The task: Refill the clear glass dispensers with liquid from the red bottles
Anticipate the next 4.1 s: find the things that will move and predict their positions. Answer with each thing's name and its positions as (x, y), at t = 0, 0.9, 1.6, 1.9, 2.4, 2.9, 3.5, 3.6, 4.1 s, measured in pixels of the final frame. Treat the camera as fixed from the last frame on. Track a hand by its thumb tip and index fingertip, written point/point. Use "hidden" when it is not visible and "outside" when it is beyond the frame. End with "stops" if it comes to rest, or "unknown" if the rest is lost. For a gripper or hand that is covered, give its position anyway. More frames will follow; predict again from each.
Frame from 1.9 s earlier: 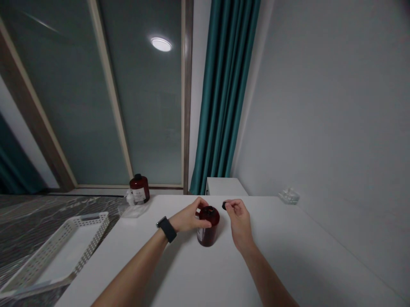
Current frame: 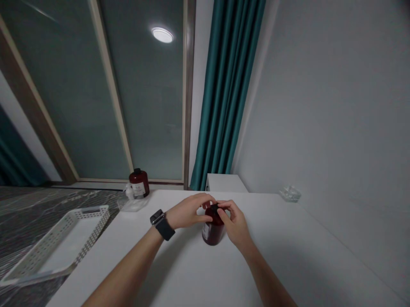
right hand: (220, 209)/(219, 208) (220, 209)/(220, 204) (219, 211)/(221, 207) (221, 210)/(222, 206) (223, 211)/(222, 200) (223, 210)/(222, 200) (223, 210)/(222, 199) stops

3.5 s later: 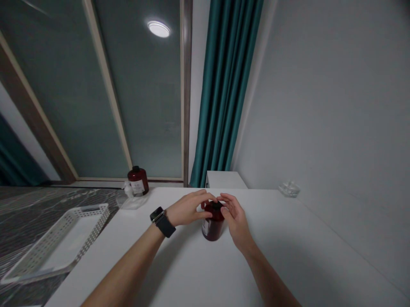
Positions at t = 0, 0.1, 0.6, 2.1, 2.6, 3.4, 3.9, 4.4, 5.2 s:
red bottle with white label: (213, 222) (213, 222) (214, 221) (212, 220) (212, 220) (203, 204) (200, 187) stops
black bottle cap: (217, 206) (217, 205) (217, 205) (214, 203) (215, 203) (205, 190) (203, 175) stops
left hand: (213, 216)/(217, 205) (213, 216)/(218, 204) (214, 216)/(218, 204) (216, 207)/(213, 202) (217, 205)/(214, 205) (169, 207)/(171, 210) (173, 209)/(173, 217) (170, 209)/(171, 216) (129, 204)/(131, 202)
right hand: (221, 206)/(220, 195) (220, 206)/(220, 195) (219, 206)/(219, 193) (221, 205)/(220, 196) (221, 205)/(220, 196) (205, 197)/(209, 183) (202, 181)/(208, 170) (203, 181)/(209, 170) (170, 194)/(164, 190)

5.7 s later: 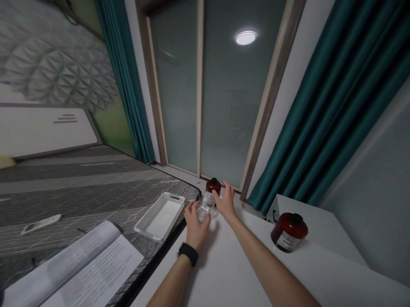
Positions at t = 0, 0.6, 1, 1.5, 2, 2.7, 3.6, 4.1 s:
red bottle with white label: (213, 189) (213, 192) (226, 205) (255, 250) outside outside outside (252, 278)
black bottle cap: (214, 180) (215, 183) (228, 193) (263, 236) outside outside (283, 301) (258, 261)
clear glass dispenser: (206, 210) (206, 212) (211, 215) (230, 233) (269, 266) (296, 289) (286, 278) (283, 280)
clear dispenser pump head: (207, 200) (207, 202) (212, 205) (231, 221) (268, 250) (293, 267) (283, 257) (283, 261)
left hand: (206, 214)/(200, 202) (208, 217)/(203, 209) (211, 222)/(210, 214) (230, 240)/(228, 228) (258, 278)/(264, 261) (274, 291)/(279, 277) outside/(289, 296) (261, 271)/(261, 255)
right hand: (215, 191)/(220, 182) (210, 190)/(215, 180) (223, 202)/(227, 190) (255, 250)/(259, 227) outside/(317, 293) outside/(317, 289) (294, 296)/(292, 267) (288, 295)/(291, 281)

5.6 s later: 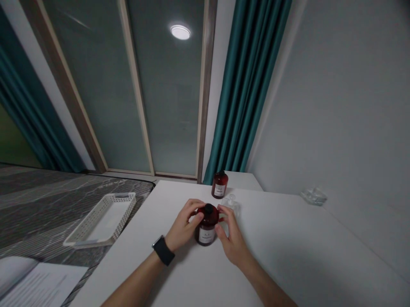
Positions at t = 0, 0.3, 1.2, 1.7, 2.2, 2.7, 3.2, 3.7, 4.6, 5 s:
black bottle cap: (209, 209) (210, 213) (208, 216) (208, 216) (208, 216) (207, 215) (207, 215) (208, 215) (206, 217) (214, 225)
left hand: (204, 212)/(209, 207) (205, 214)/(210, 204) (209, 219)/(206, 212) (198, 207)/(199, 202) (201, 212)/(206, 211) (201, 212)/(205, 210) (201, 213)/(206, 211) (205, 218)/(209, 213) (207, 223)/(208, 208) (216, 232)/(218, 218)
right hand: (216, 225)/(216, 208) (213, 229)/(216, 204) (207, 236)/(212, 207) (208, 236)/(212, 208) (209, 236)/(213, 208) (209, 236)/(213, 209) (209, 236)/(213, 208) (209, 236)/(213, 208) (228, 235)/(217, 223) (223, 228)/(219, 227)

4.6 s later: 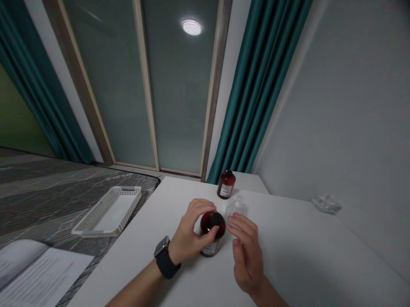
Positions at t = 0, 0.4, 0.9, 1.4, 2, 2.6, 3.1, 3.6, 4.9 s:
red bottle with white label: (211, 235) (211, 235) (213, 234) (211, 230) (200, 212) (200, 212) (200, 210) (200, 205) (201, 204)
black bottle cap: (216, 220) (224, 229) (234, 223) (241, 217) (253, 216) stops
clear glass dispenser: (236, 209) (236, 209) (236, 209) (236, 209) (236, 209) (238, 216) (232, 224) (225, 231) (226, 240)
clear dispenser pump head: (238, 201) (238, 201) (238, 201) (238, 201) (238, 201) (239, 204) (234, 210) (227, 217) (225, 224)
left hand: (215, 225)/(217, 210) (224, 236)/(228, 222) (215, 232)/(216, 206) (216, 230)/(216, 210) (204, 208)/(198, 192) (203, 207)/(198, 194) (203, 206)/(197, 193) (199, 203)/(194, 191) (222, 232)/(221, 227)
right hand: (237, 240)/(227, 227) (232, 232)/(228, 230) (235, 226)/(229, 218) (241, 219)/(242, 220) (252, 218)/(250, 210) (238, 220)/(244, 199) (231, 226)/(238, 202) (226, 237)/(231, 206) (222, 256)/(227, 209)

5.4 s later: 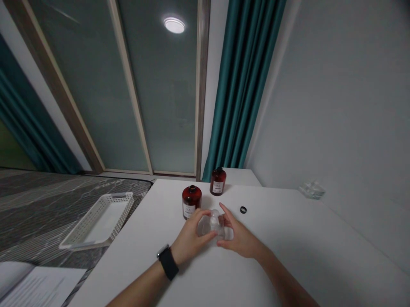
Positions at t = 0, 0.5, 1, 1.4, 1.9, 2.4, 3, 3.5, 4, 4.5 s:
clear dispenser pump head: (215, 218) (220, 218) (220, 219) (220, 218) (221, 218) (220, 218) (221, 217) (221, 217) (223, 213) (228, 211)
right hand: (218, 245)/(219, 205) (221, 231)/(223, 201) (224, 229)/(223, 200) (220, 229)/(224, 198) (222, 227)/(225, 198) (221, 226)/(224, 199) (219, 225)/(225, 199) (220, 226)/(224, 200) (221, 221)/(225, 200) (227, 217)/(228, 201)

